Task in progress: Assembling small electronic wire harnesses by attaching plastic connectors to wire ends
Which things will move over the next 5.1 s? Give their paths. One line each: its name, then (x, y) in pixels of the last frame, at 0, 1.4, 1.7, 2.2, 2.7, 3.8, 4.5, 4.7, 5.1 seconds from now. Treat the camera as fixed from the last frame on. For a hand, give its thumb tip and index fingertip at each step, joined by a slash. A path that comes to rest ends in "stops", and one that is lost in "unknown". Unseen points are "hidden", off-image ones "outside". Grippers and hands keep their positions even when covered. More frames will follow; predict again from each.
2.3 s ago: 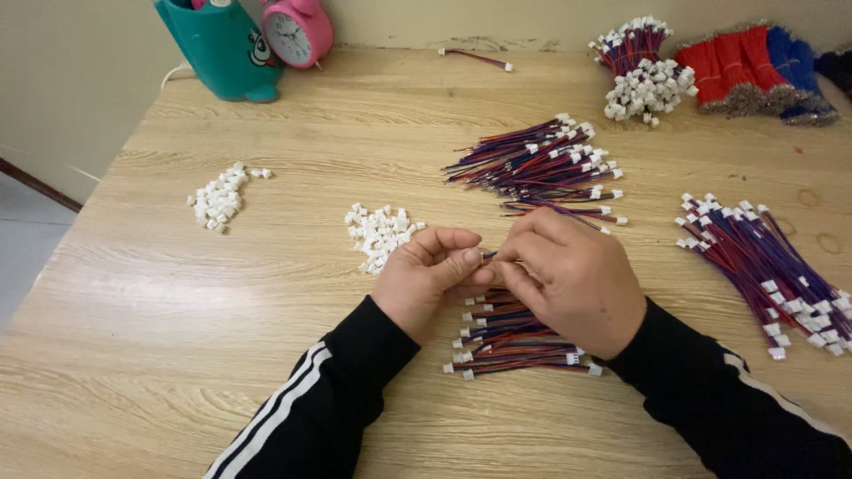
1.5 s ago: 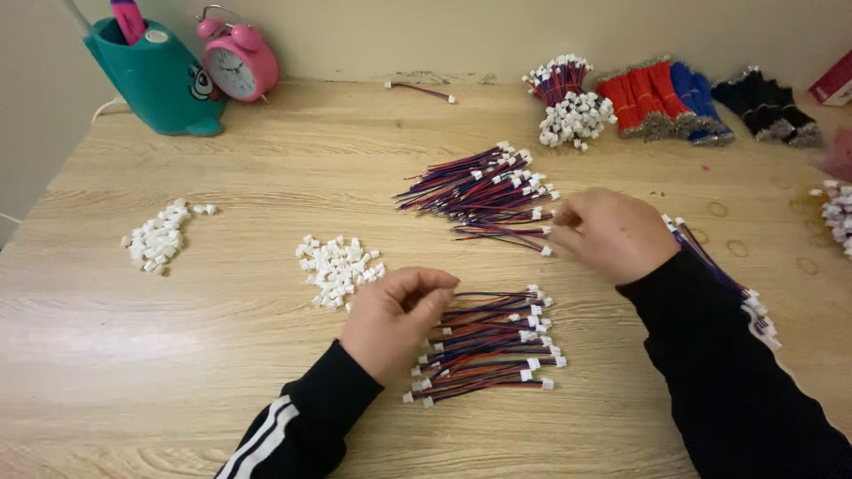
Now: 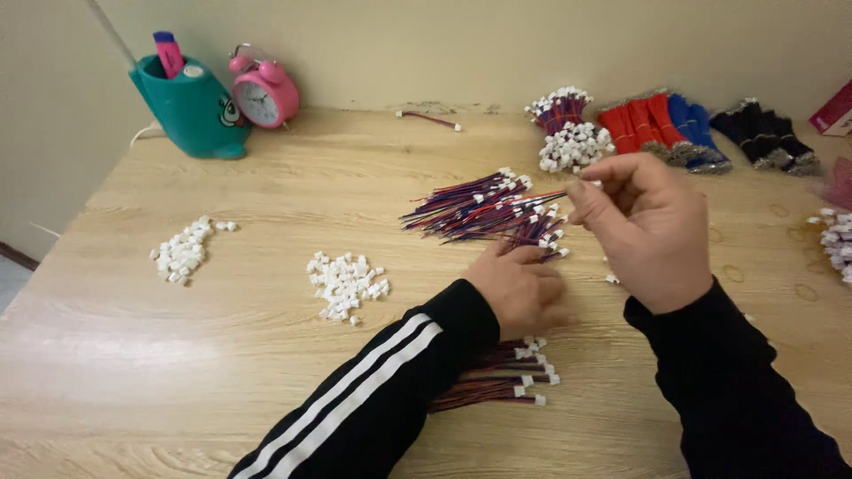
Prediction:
red and blue wire harness: (539, 198) (486, 255) (476, 277) (471, 281) (470, 278) (470, 289) stops
left hand: (580, 320)/(547, 307) (442, 273)/(442, 288) (447, 288)/(450, 295) (453, 285)/(453, 279) (450, 280)/(453, 283) (455, 284)/(461, 285) (457, 289)/(459, 287) (455, 288)/(458, 288) (453, 283)/(456, 281)
right hand: (571, 185)/(580, 181) (528, 228)/(533, 237) (473, 282)/(477, 261) (481, 278)/(477, 284) (484, 276)/(478, 282) (477, 287)/(476, 299) stops

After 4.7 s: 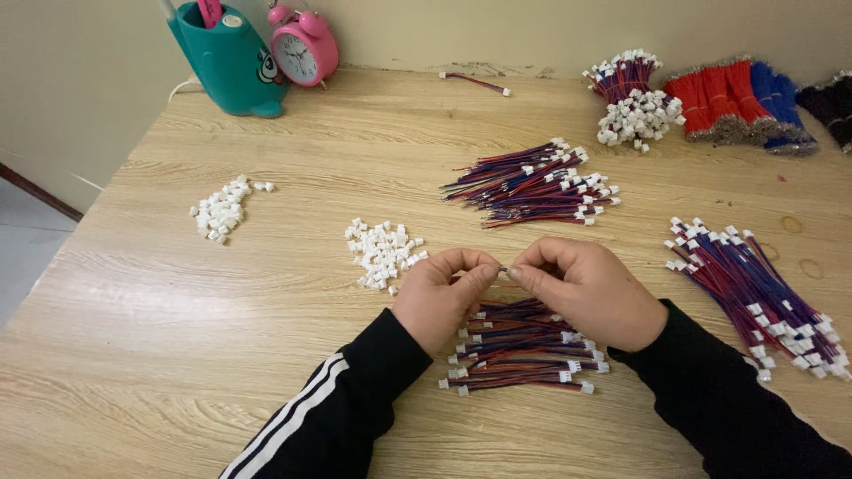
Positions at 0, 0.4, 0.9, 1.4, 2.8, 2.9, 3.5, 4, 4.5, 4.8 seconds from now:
left hand: (493, 266)/(495, 267) (492, 261)/(495, 259) (492, 256)/(497, 263) (414, 215)/(417, 206) (477, 253)/(487, 246) (483, 259)/(491, 254) (488, 259)/(495, 264) (495, 264)/(497, 268) (498, 266)/(501, 274) (487, 253)/(493, 261)

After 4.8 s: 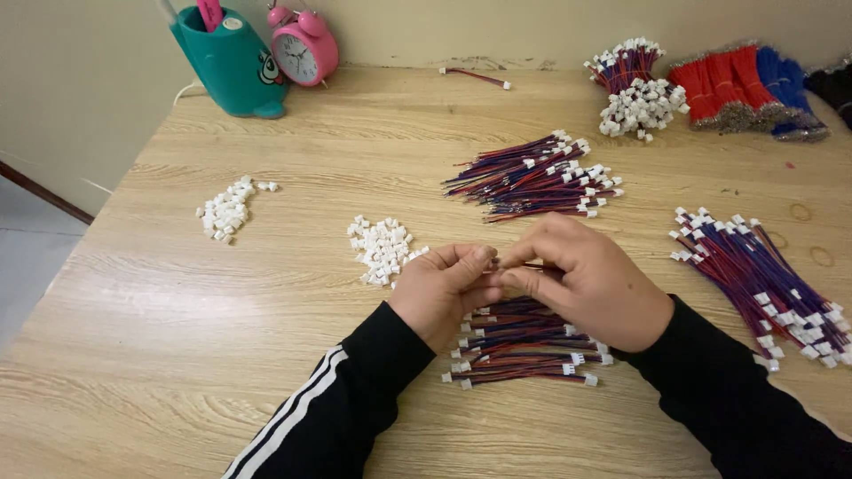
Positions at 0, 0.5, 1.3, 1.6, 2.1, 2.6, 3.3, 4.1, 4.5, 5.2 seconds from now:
red and blue wire harness: (505, 267) (504, 264) (504, 264) (523, 260) (530, 292) (530, 292) (530, 292) (530, 292) (530, 292) hidden
red and blue wire harness: hidden hidden hidden hidden hidden (519, 224) (531, 206) (513, 258) (528, 232) (514, 254)
left hand: (488, 248)/(494, 256) (484, 250)/(487, 247) (491, 253)/(491, 246) (493, 247)/(492, 239) (495, 265)/(500, 262) (493, 265)/(498, 259) (481, 251)/(485, 229) (521, 265)/(524, 259) (474, 246)/(476, 257) (492, 256)/(493, 250)
right hand: (504, 268)/(498, 266) (509, 264)/(519, 272) (506, 259)/(515, 271) (523, 246)/(526, 246) (592, 224)/(594, 207) (567, 237)/(573, 217) (576, 215)/(582, 194) (535, 249)/(529, 243) (582, 212)/(593, 230) (527, 253)/(523, 266)

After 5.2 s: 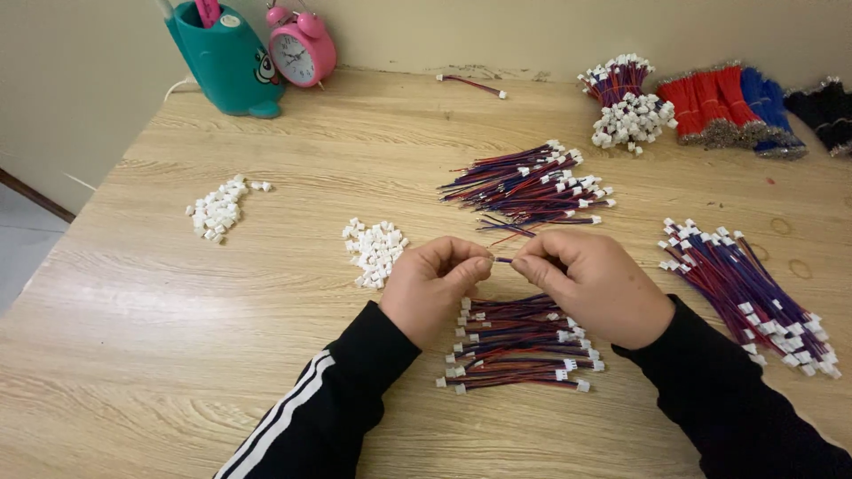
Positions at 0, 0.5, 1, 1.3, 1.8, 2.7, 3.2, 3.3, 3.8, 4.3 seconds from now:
red and blue wire harness: (510, 259) (510, 257) (515, 261) (512, 266) (510, 268) (504, 273) (505, 270) (506, 272) (506, 277) (507, 279)
left hand: (488, 261)/(488, 255) (484, 257)/(489, 262) (414, 219)/(411, 210) (427, 253)/(417, 241) (422, 250)/(414, 255) (480, 254)/(487, 256) (482, 262)/(489, 251) (484, 265)/(492, 253) (487, 273)/(499, 263) (490, 276)/(503, 266)
right hand: (523, 259)/(519, 271) (519, 254)/(512, 242) (518, 260)/(522, 273) (515, 266)/(522, 280) (512, 268)/(519, 281) (510, 276)/(511, 281) (513, 277)/(514, 281) (514, 275)/(513, 280) (510, 281)/(515, 286) (513, 286)/(521, 287)

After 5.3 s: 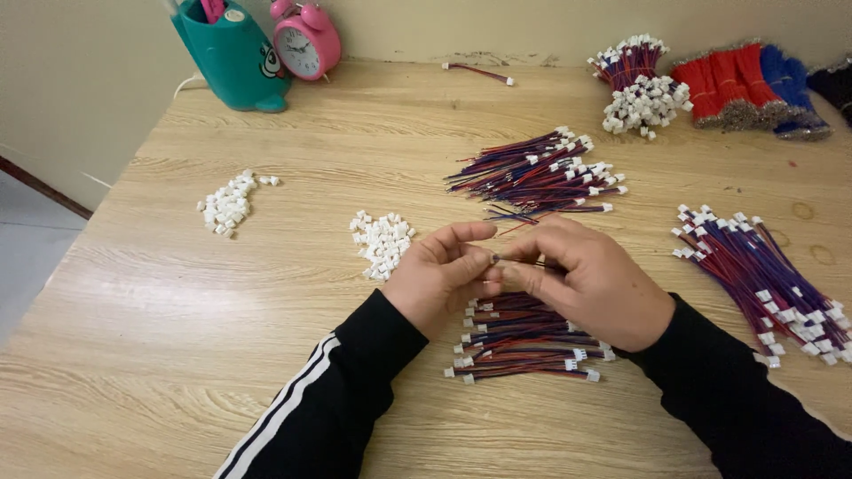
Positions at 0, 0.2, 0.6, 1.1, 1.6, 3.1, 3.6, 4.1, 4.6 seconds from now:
red and blue wire harness: (507, 259) (508, 261) (510, 263) (510, 263) (508, 266) hidden (532, 276) hidden hidden
red and blue wire harness: (520, 217) (520, 217) (520, 217) (520, 217) (520, 217) (528, 248) (543, 251) (515, 262) (515, 258)
left hand: (487, 256)/(492, 232) (490, 259)/(495, 236) (493, 262)/(498, 239) (492, 263)/(498, 241) (495, 265)/(498, 243) (519, 259)/(520, 222) (513, 256)/(506, 276) (502, 265)/(505, 263) (495, 258)/(497, 223)
right hand: (502, 265)/(493, 263) (507, 267)/(509, 271) (513, 266)/(524, 272) (515, 262)/(527, 272) (511, 264)/(517, 275) (551, 257)/(539, 244) (581, 242)/(562, 232) (517, 268)/(515, 263) (526, 258)/(525, 263)

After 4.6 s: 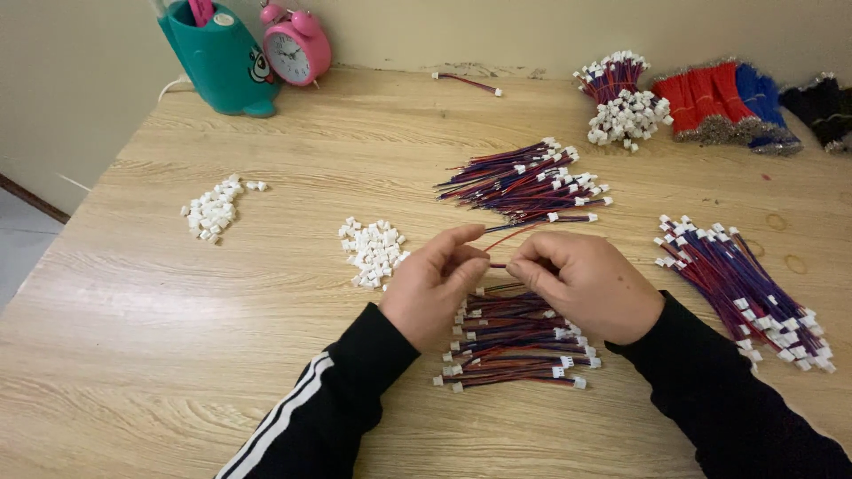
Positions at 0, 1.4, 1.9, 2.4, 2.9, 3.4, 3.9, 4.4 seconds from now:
left hand: (483, 264)/(485, 230) (483, 256)/(483, 258) (439, 237)/(443, 236) (427, 265)/(409, 246) (395, 234)/(391, 236) (385, 285)/(385, 290) (383, 282)/(384, 289) (407, 267)/(395, 274)
right hand: (514, 265)/(513, 269) (518, 260)/(503, 254) (513, 261)/(517, 276) (511, 264)/(516, 278) (512, 264)/(517, 280) (510, 268)/(514, 282) (509, 270)/(512, 284) (504, 274)/(510, 289)

